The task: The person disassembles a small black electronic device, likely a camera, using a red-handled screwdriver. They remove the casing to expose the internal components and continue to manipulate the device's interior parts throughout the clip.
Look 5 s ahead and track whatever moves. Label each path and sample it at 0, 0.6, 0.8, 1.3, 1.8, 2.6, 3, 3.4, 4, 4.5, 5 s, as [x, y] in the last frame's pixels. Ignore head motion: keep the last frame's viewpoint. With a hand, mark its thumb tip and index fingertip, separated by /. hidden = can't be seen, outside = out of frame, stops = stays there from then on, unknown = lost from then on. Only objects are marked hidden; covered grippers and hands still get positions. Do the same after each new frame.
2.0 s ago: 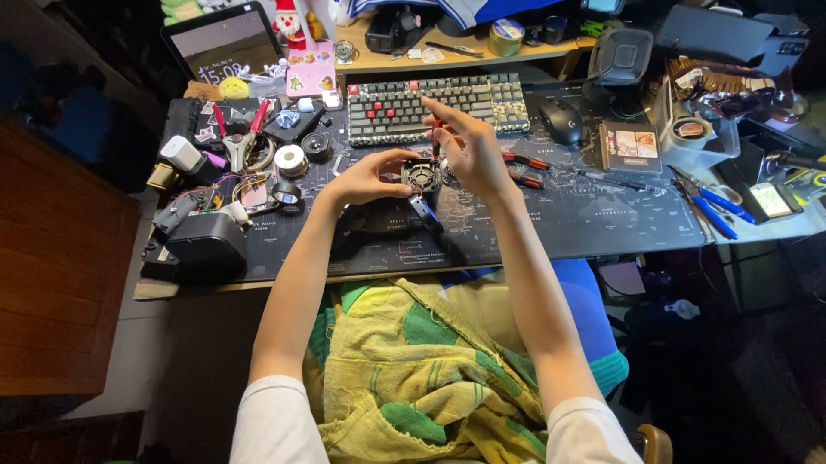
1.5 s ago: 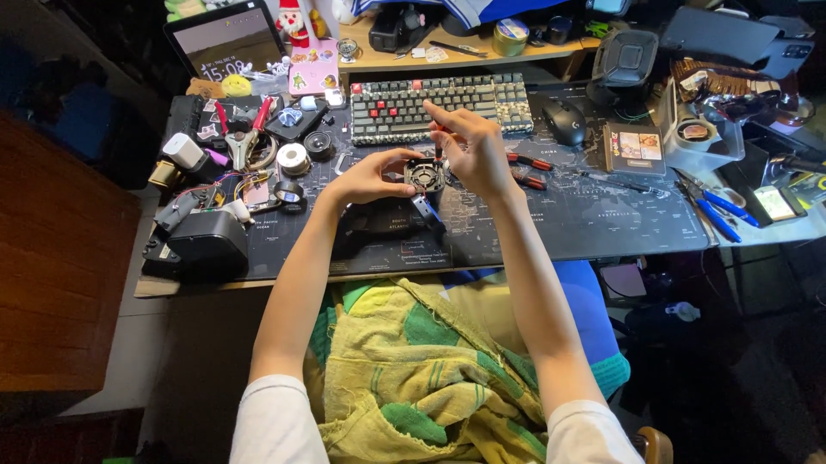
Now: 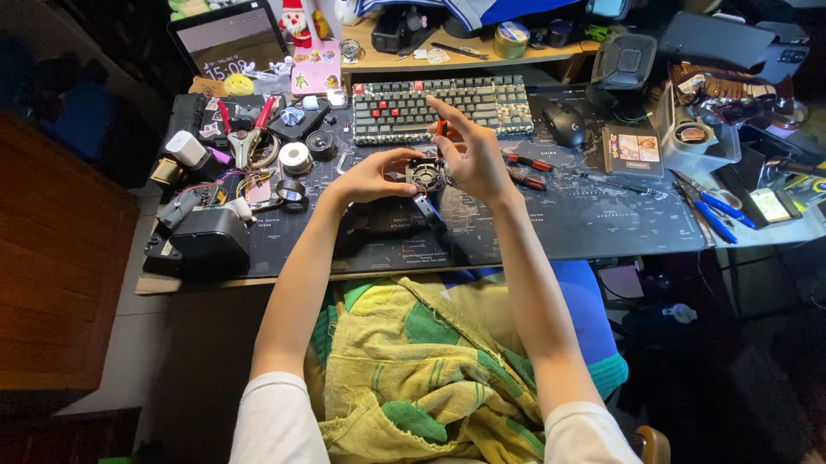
red-handled screwdriver: [441, 135] [443, 134] [443, 136] [443, 134] [444, 135] [452, 134] [450, 142] [439, 153] [441, 147] stops
right hand: [431, 138]/[426, 98] [429, 134]/[428, 96] [437, 143]/[428, 98] [433, 137]/[430, 100] [429, 138]/[430, 104] [440, 137]/[451, 98] [436, 146]/[440, 114] [430, 157]/[425, 129] [438, 155]/[428, 110] [451, 148]/[435, 106] [449, 147]/[434, 107]

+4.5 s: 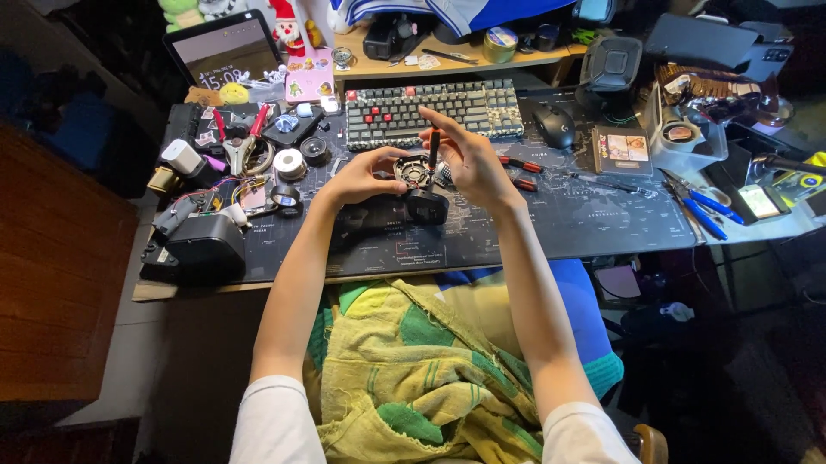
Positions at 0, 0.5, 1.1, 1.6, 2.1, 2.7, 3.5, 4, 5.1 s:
right hand: [440, 149]/[422, 108] [438, 148]/[421, 109] [428, 148]/[415, 111] [431, 148]/[418, 110] [435, 157]/[418, 116] [431, 166]/[420, 114] stops

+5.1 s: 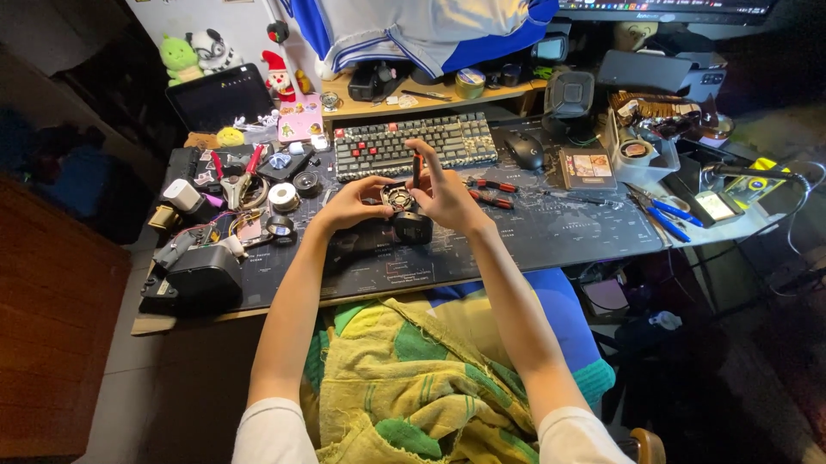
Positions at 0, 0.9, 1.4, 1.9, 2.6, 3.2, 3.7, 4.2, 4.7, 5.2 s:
red-handled screwdriver: [417, 171] [419, 168] [418, 169] [415, 171] [415, 170] [414, 170] [405, 169] [394, 162] [400, 159] [405, 156]
right hand: [414, 194]/[407, 142] [418, 182]/[410, 142] [418, 179]/[411, 141] [415, 176]/[407, 142] [415, 171]/[406, 143] [413, 172]/[405, 140] [405, 177]/[390, 163] [411, 177]/[389, 155] [419, 176]/[395, 149] [418, 175]/[397, 150]

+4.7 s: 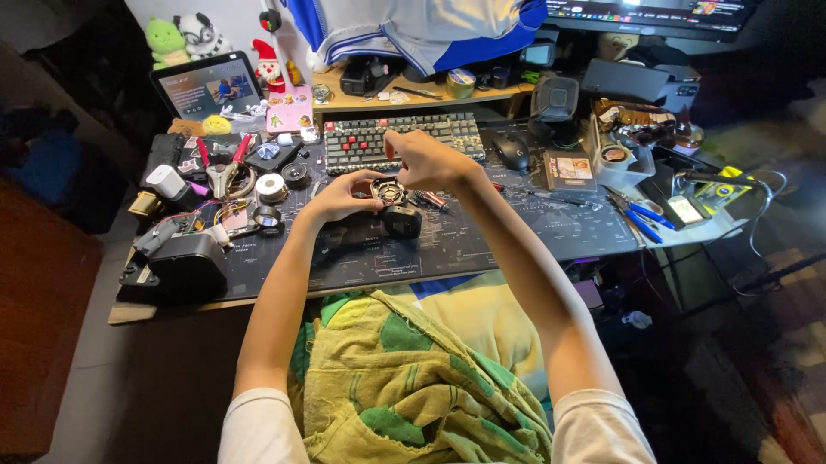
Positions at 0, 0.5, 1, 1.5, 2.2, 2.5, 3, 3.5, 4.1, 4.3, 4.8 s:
red-handled screwdriver: [390, 152] [395, 149] [408, 165] [409, 171] [410, 169] [407, 170] stops
right hand: [407, 170]/[385, 143] [406, 169]/[387, 143] [400, 175]/[399, 141] [399, 183]/[409, 144] [407, 188]/[416, 136] [460, 140]/[486, 93] [495, 152]/[505, 120] [549, 142]/[546, 132] [535, 185]/[534, 174] [470, 153]/[477, 125] [397, 167]/[398, 152]

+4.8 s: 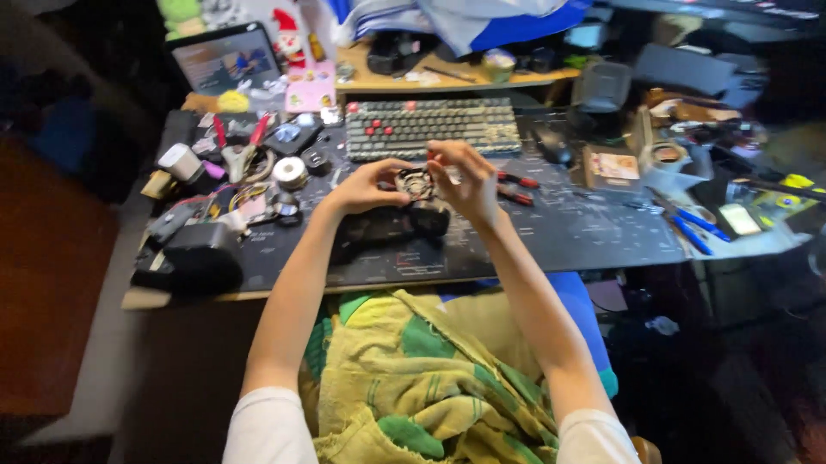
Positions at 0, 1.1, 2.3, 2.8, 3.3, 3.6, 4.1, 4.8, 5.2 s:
right hand: [426, 162]/[429, 146] [429, 185]/[437, 134] [436, 185]/[441, 132] [436, 184]/[441, 133] [438, 177]/[441, 133] stops

